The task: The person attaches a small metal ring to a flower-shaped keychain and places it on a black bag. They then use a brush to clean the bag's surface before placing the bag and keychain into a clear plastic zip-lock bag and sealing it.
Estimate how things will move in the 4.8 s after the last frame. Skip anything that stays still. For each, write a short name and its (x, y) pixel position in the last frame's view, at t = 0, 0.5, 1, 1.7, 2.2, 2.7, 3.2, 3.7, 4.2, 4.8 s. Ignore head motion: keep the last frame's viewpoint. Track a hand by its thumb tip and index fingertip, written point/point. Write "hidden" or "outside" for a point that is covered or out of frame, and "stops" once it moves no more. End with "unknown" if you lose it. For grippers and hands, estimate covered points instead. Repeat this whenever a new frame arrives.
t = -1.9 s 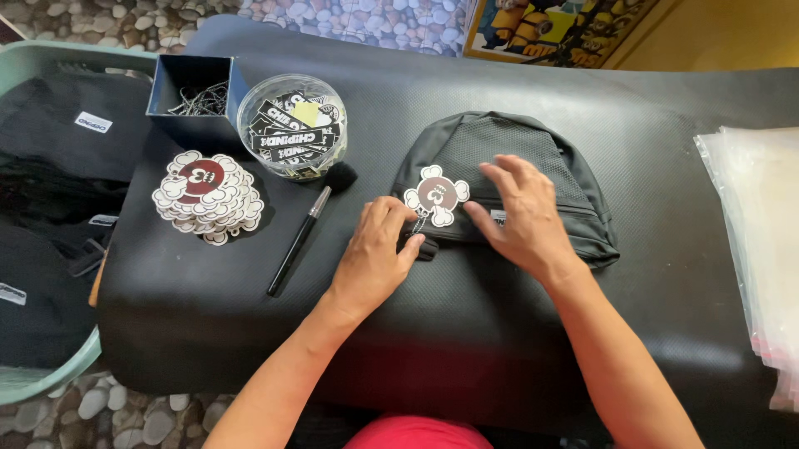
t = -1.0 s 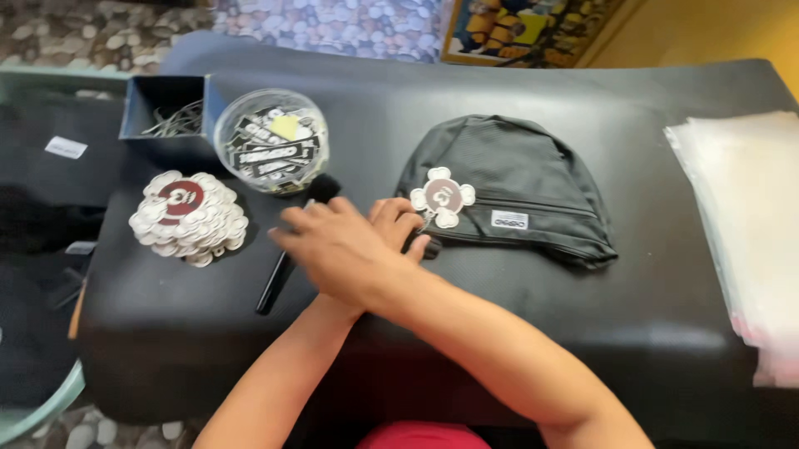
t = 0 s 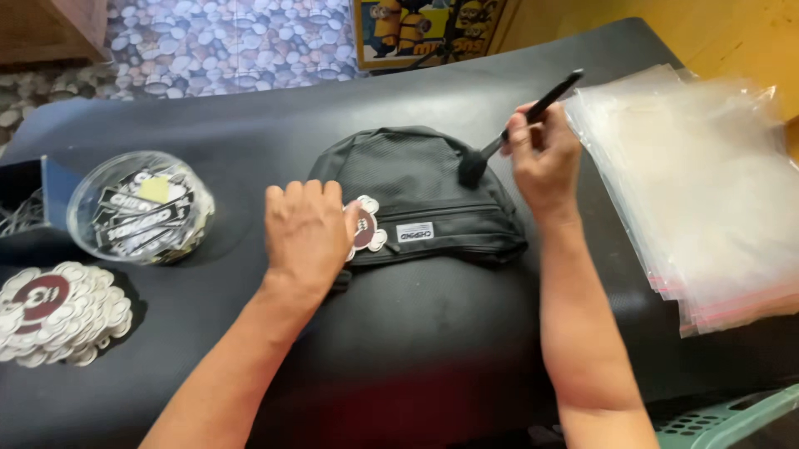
black zip pouch bag with skull tag: (415, 200) (411, 196) (419, 191) (413, 193) (407, 199) (408, 200) (399, 198) (405, 201) (399, 199) (395, 198)
black makeup brush: (519, 127) (555, 133) (568, 118) (533, 136) (542, 129) (484, 125) (459, 132) (418, 148) (396, 151) (433, 133)
left hand: (359, 209)/(332, 207) (439, 167)/(464, 153) (453, 163)/(449, 173) (446, 165)/(445, 173) (386, 166)/(381, 141) (398, 169)/(391, 147) (432, 195)/(400, 162) (330, 187)/(313, 168) (333, 183)/(318, 155) (321, 183)/(310, 177)
right hand: (517, 116)/(519, 114) (554, 116)/(549, 128) (553, 108)/(549, 119) (515, 128)/(512, 145) (533, 117)/(527, 126) (473, 133)/(476, 120) (455, 135)/(456, 125) (422, 154)/(419, 142) (409, 160)/(406, 145) (443, 130)/(442, 126)

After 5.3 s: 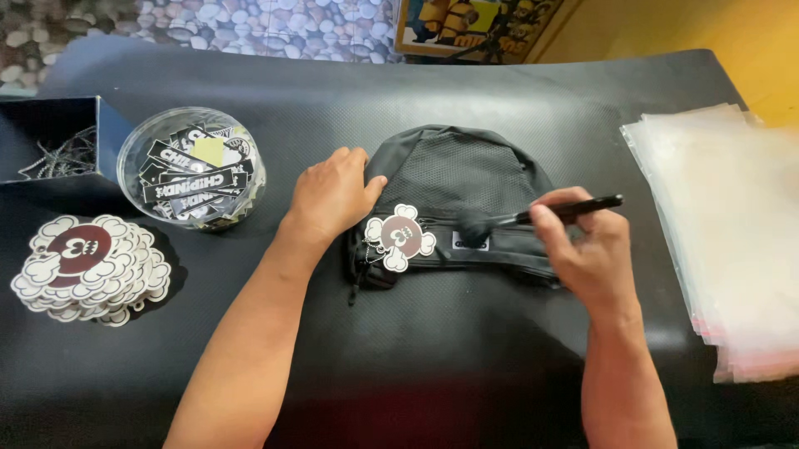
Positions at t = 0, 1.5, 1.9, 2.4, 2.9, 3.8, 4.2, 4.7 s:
black zip pouch bag with skull tag: (456, 203) (462, 201) (457, 200) (464, 204) (469, 201) (463, 199) (464, 196) (470, 194)
black makeup brush: (539, 216) (437, 204) (533, 155) (537, 254) (593, 282) (565, 285) (535, 268) (551, 257)
left hand: (381, 183)/(361, 171) (356, 175)/(344, 191) (360, 183)/(344, 194) (379, 186)/(359, 185) (431, 250)/(419, 221) (430, 258)/(436, 245) (437, 252)/(434, 236) (422, 245)/(426, 225)
right hand: (541, 209)/(538, 207) (431, 215)/(427, 199) (528, 158)/(530, 142) (536, 254)/(531, 246) (595, 278)/(593, 274) (511, 275)/(525, 238) (494, 256)/(491, 237) (505, 252)/(508, 226)

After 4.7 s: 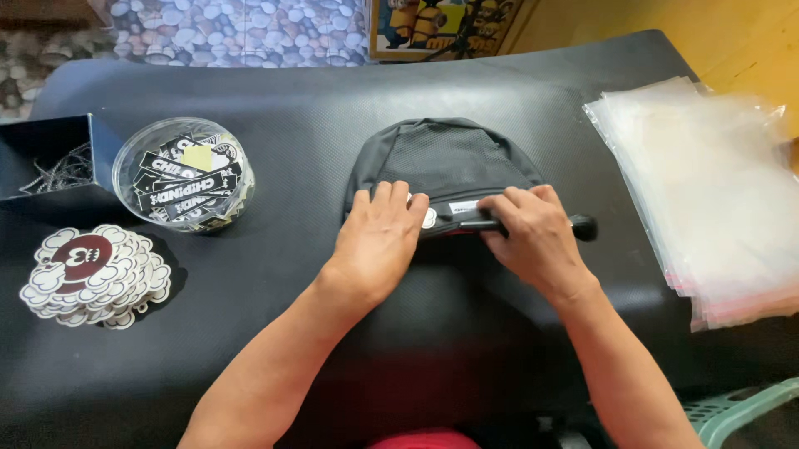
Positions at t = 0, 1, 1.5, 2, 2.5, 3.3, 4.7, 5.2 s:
black zip pouch bag with skull tag: (447, 177) (449, 177) (478, 180) (439, 195) (429, 200) stops
black makeup brush: (527, 227) (500, 228) (590, 159) (609, 69) (447, 199) (430, 198) (566, 169) (480, 160)
left hand: (407, 229)/(409, 209) (397, 224)/(396, 215) (439, 245)/(436, 152) (370, 135)/(362, 123) (360, 141)/(343, 159) (335, 149)/(321, 142) (350, 163)/(314, 141) (342, 157)/(320, 146)
right hand: (485, 228)/(484, 203) (463, 231)/(463, 214) (528, 160)/(530, 155) (581, 36)/(572, 50) (439, 202)/(428, 189) (420, 189)/(410, 188) (562, 164)/(564, 156) (468, 166)/(475, 152)

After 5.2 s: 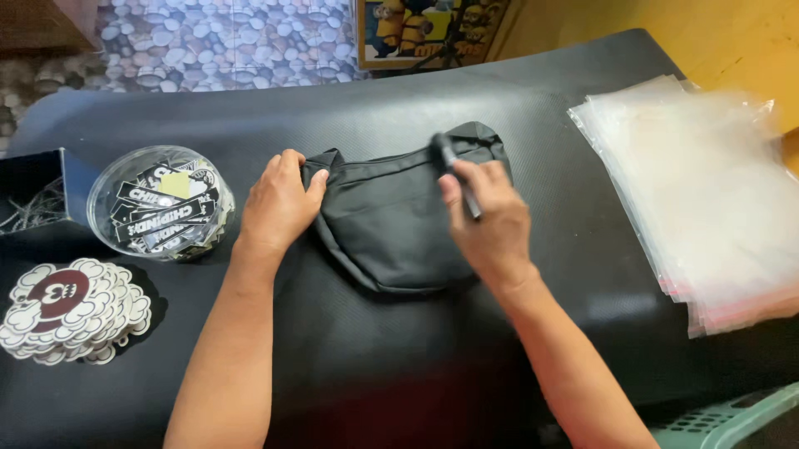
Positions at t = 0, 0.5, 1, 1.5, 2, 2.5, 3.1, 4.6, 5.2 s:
black zip pouch bag with skull tag: (412, 215) (420, 208) (415, 212) (413, 210) (414, 212) (417, 209) (473, 169) (430, 187) (445, 187)
black makeup brush: (457, 175) (382, 242) (419, 272) (457, 310) (553, 180) (539, 154) (595, 120) (506, 158) (516, 240)
left hand: (323, 175)/(301, 165) (320, 177)/(304, 165) (328, 183)/(301, 165) (328, 179)/(299, 163) (332, 176)/(306, 149) (339, 164)/(317, 134) (346, 188)/(374, 171) (367, 227)/(330, 201) (386, 244)/(372, 193)
right hand: (446, 181)/(452, 167) (379, 258)/(365, 237) (425, 279)/(410, 265) (464, 324)/(451, 300) (530, 188)/(541, 175) (513, 175)/(529, 153) (577, 169)/(577, 154) (497, 163)/(499, 156) (533, 235)/(523, 239)

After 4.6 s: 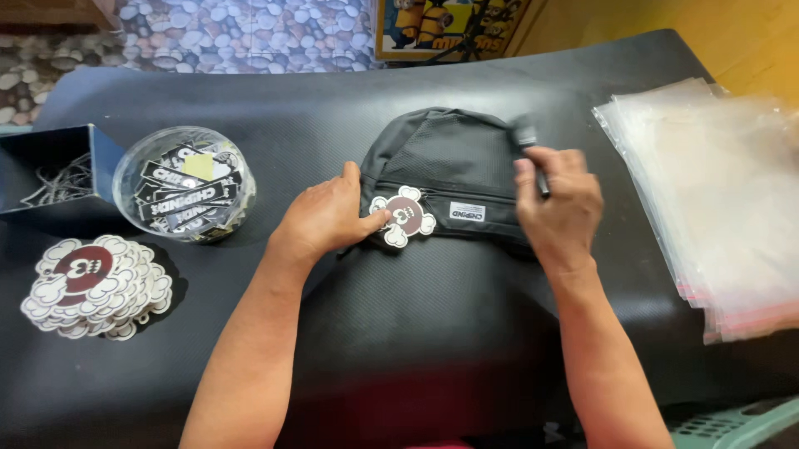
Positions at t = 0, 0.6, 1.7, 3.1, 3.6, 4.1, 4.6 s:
black zip pouch bag with skull tag: (452, 181) (467, 182) (463, 182) (458, 188) (462, 184) (469, 189) (468, 186)
black makeup brush: (532, 156) (534, 239) (587, 230) (460, 127) (483, 127) (395, 180) (253, 234)
left hand: (387, 218)/(351, 191) (404, 237)/(393, 185) (389, 186)/(353, 179) (388, 189)/(355, 179) (385, 191)/(354, 179) (385, 186)/(358, 181) (378, 170)/(357, 182)
right hand: (524, 160)/(527, 153) (557, 234)/(547, 238) (599, 224)/(593, 223) (463, 124)/(457, 116) (485, 123)/(483, 119) (374, 221)/(374, 196) (167, 339)/(230, 279)

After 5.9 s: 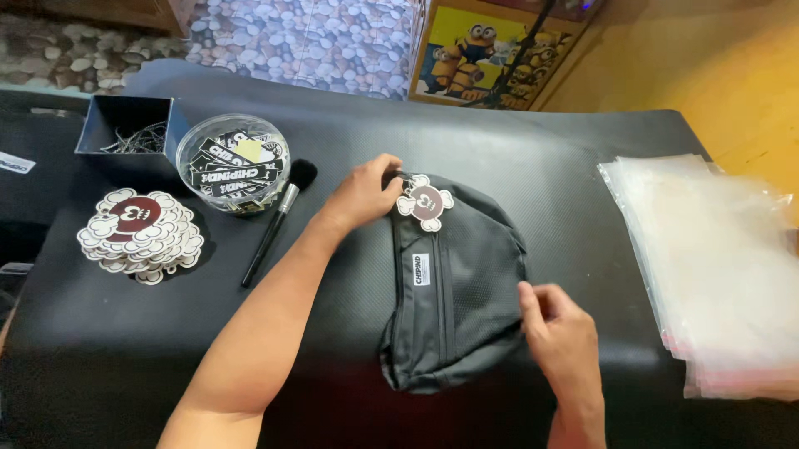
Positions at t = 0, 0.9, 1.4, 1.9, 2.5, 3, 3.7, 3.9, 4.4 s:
black zip pouch bag with skull tag: (452, 281) (463, 284) (458, 285) (455, 280) (478, 280) (469, 278) (477, 293) (487, 290) (487, 290)
clear plastic zip-lock bag: (712, 268) (712, 268) (712, 268) (712, 268) (712, 268) (742, 265) (760, 265) (736, 239) (518, 182)
left hand: (399, 182)/(400, 167) (406, 184)/(411, 168) (402, 187)/(404, 175) (401, 201)/(395, 176) (472, 407)/(473, 329) (447, 397)/(464, 348) (472, 428)/(469, 382) (488, 364)/(490, 331) (476, 266)/(475, 254)
right hand: (523, 288)/(524, 314) (480, 215)/(508, 185) (460, 209)/(480, 195) (461, 205)/(477, 186) (645, 268)/(675, 252) (707, 336)/(713, 329) (756, 290)/(755, 291) (683, 251)/(684, 250) (468, 214)/(474, 219)

